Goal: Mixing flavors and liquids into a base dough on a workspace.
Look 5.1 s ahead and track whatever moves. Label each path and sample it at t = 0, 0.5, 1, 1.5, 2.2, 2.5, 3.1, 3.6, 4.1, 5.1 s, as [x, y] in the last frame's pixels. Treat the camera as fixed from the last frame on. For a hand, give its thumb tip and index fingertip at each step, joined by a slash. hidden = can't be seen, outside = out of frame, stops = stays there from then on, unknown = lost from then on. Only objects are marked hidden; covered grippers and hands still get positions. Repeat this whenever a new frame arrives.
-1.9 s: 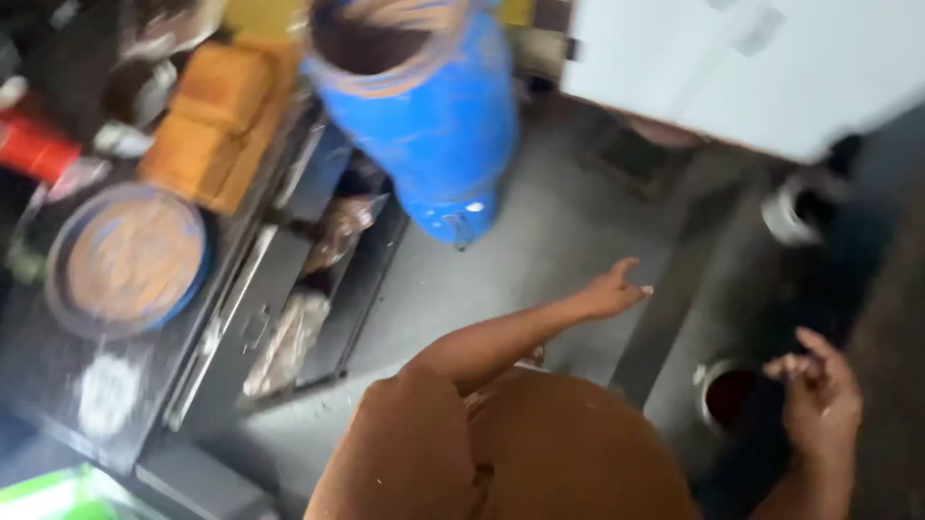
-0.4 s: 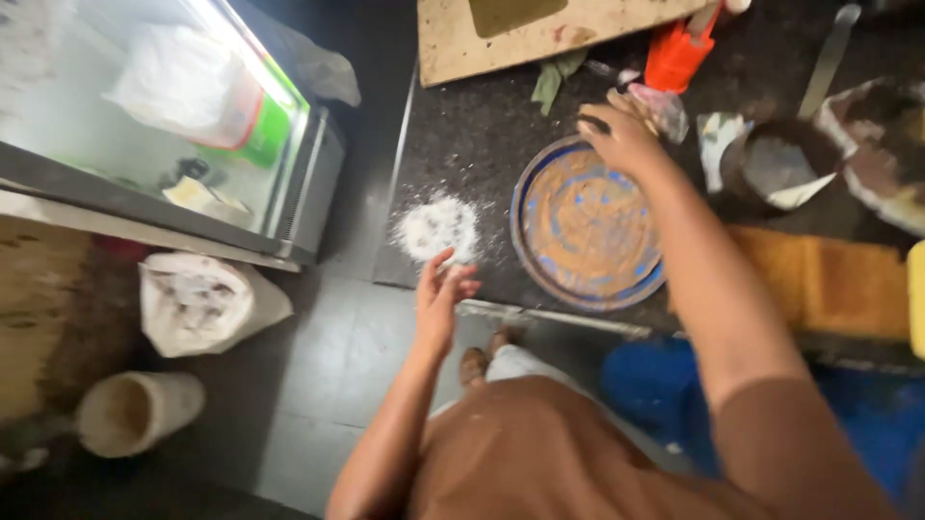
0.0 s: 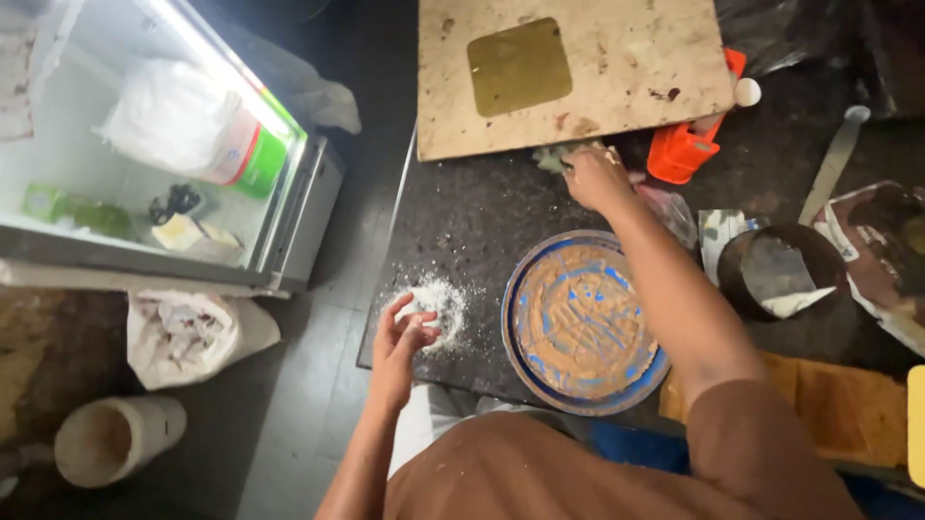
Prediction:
green cloth rag: [556, 157] [612, 191] [569, 506] outside outside outside outside outside outside outside
left hand: [415, 322]/[411, 297] [498, 275]/[503, 222] [587, 468]/[593, 427] outside outside outside outside outside outside outside
right hand: [565, 175]/[565, 161] [647, 232]/[652, 206] outside/[689, 493] outside outside outside outside outside outside outside

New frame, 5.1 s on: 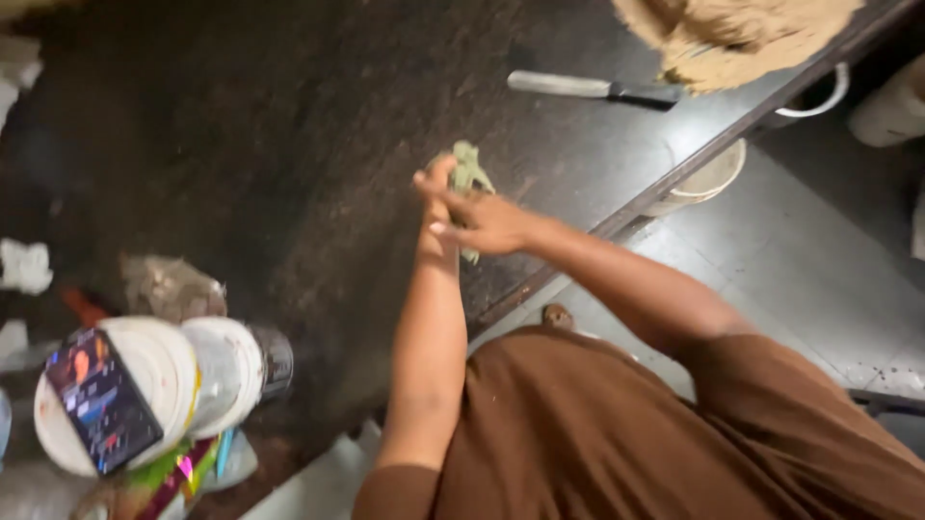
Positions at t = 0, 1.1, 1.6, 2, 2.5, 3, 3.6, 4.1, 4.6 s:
green cloth rag: [468, 176] hidden hidden hidden [366, 256] stops
white and blue carton: hidden hidden hidden hidden [448, 374] [463, 278] [501, 333] [507, 344] [506, 291]
right hand: [438, 234]/[421, 175] [298, 212]/[281, 208] unknown

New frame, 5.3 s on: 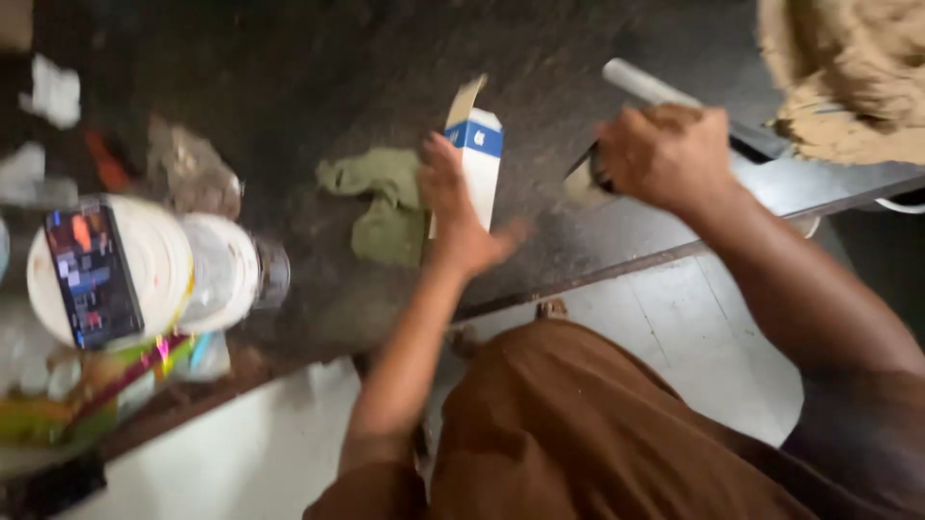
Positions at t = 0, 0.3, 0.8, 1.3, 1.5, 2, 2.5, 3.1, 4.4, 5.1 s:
white and blue carton: [471, 170] [441, 172] stops
dark brown flavoring bottle: [593, 176] [583, 207] [680, 349] [691, 292] [692, 325] [695, 343] [665, 289] [806, 248] [820, 231] [878, 286]
white bottle cap: hidden hidden hidden [739, 288] [734, 291] [723, 300] [712, 308] hidden [870, 222] hidden
left hand: [528, 215]/[454, 145] [589, 243]/[563, 181] [621, 366]/[690, 351] [670, 321]/[683, 267] [682, 343]/[700, 313] [691, 358]/[705, 338] [641, 309]/[660, 278] [762, 275]/[796, 250] [807, 258]/[810, 212] [878, 296]/[863, 279]
right hand: [602, 123]/[630, 144] [630, 153]/[654, 182] [774, 316]/[792, 321] [725, 354]/[714, 349] [756, 329]/[759, 336] [752, 370]/[734, 367] [772, 368]/[775, 371] [903, 208]/[912, 223] [826, 311]/[819, 299] outside/[919, 301]

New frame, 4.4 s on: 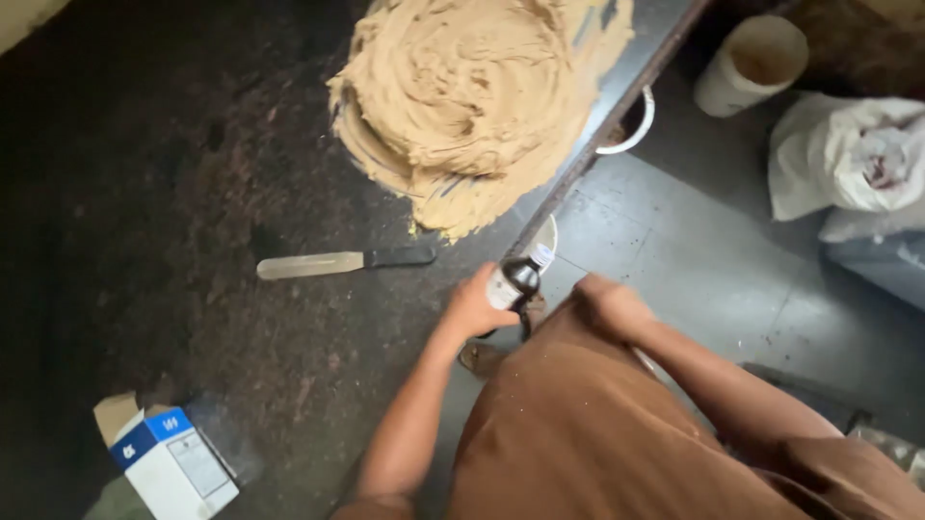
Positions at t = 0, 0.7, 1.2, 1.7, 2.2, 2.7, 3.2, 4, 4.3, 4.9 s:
dark brown flavoring bottle: [513, 285] [610, 268] [602, 269] [493, 325] [457, 376] [456, 387] [443, 368] [381, 433] [350, 438] [343, 378]
white bottle cap: [542, 254] hidden hidden [494, 293] [464, 356] hidden hidden hidden hidden hidden
small round bottle stopper: hidden hidden hidden hidden hidden [475, 336] [448, 348] [412, 427] [353, 330] [368, 309]
left hand: [515, 317]/[499, 270] [615, 276]/[600, 266] [616, 276]/[613, 262] [516, 344]/[477, 312] [478, 402]/[465, 341] [473, 433]/[472, 369] [461, 409]/[440, 352] [387, 478]/[380, 408] [368, 473]/[347, 412] [375, 392]/[329, 360]
right hand: [585, 318]/[579, 306] [647, 245]/[647, 259] [638, 235]/[633, 241] [540, 276]/[521, 266] [484, 354]/[458, 358] [477, 304]/[464, 322] [456, 338]/[441, 341] [418, 418]/[409, 416] [362, 325]/[361, 319] [430, 295]/[423, 295]

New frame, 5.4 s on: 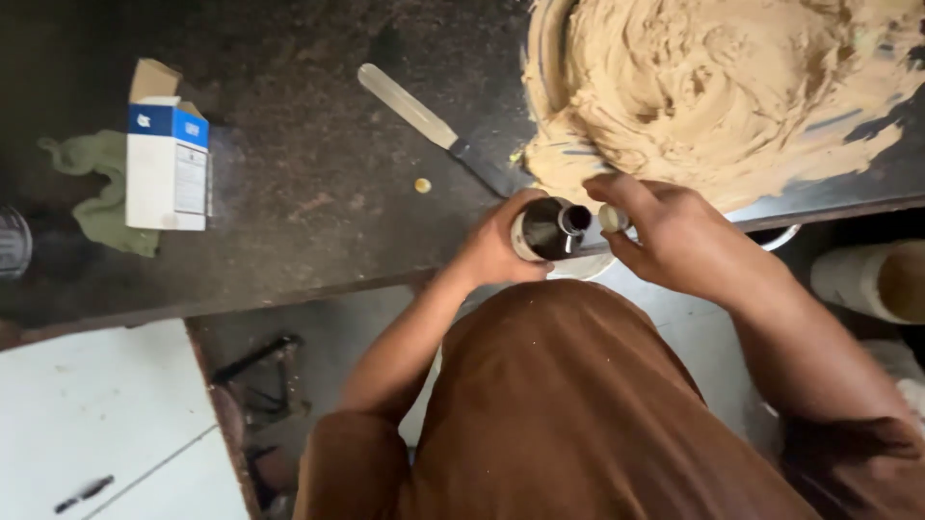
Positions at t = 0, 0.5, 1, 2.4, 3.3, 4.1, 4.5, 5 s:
dark brown flavoring bottle: [546, 230] [606, 236] [578, 223] [488, 100] [707, 147] [707, 157] [712, 176] [701, 155]
white bottle cap: [613, 218] [669, 219] [622, 205] [475, 40] [803, 109] [793, 104] [841, 85] [782, 123]
left hand: [547, 266]/[546, 202] [610, 274]/[606, 205] [582, 262]/[575, 195] [532, 132]/[498, 83] [717, 187]/[695, 116] [714, 205]/[696, 138] [710, 232]/[721, 157] [685, 206]/[691, 121]
right hand: [605, 232]/[593, 189] [670, 245]/[656, 203] [613, 236]/[639, 184] [609, 267]/[636, 218] [797, 137]/[786, 98] [793, 131]/[774, 103] [839, 110]/[834, 70] [774, 146]/[769, 111]

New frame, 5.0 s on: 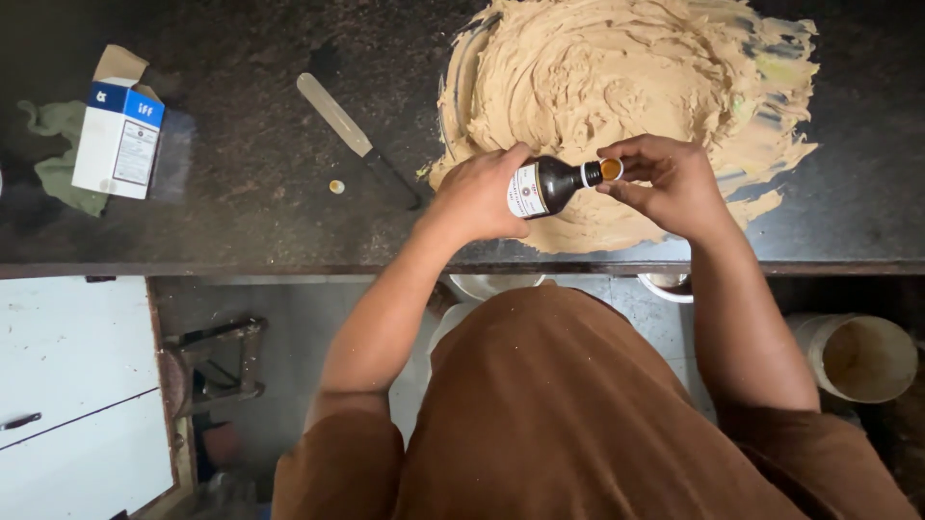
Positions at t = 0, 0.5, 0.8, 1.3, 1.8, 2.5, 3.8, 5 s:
dark brown flavoring bottle: [538, 188] [545, 175] [536, 152] [476, 175] [485, 173] [508, 190] [518, 199] [528, 163]
white bottle cap: [611, 169] [613, 158] [613, 128] hidden hidden [570, 130] [616, 182] [598, 138]
left hand: [522, 232]/[531, 156] [523, 217]/[527, 151] [542, 196]/[525, 134] [491, 208]/[465, 156] [499, 206]/[475, 149] [518, 229]/[492, 167] [517, 233]/[500, 164] [526, 203]/[510, 141]
right hand: [604, 189]/[602, 157] [607, 177]/[607, 147] [603, 145]/[609, 119] [651, 4]/[643, 0] outside [570, 155]/[564, 125] [616, 197]/[624, 158] [593, 154]/[596, 123]

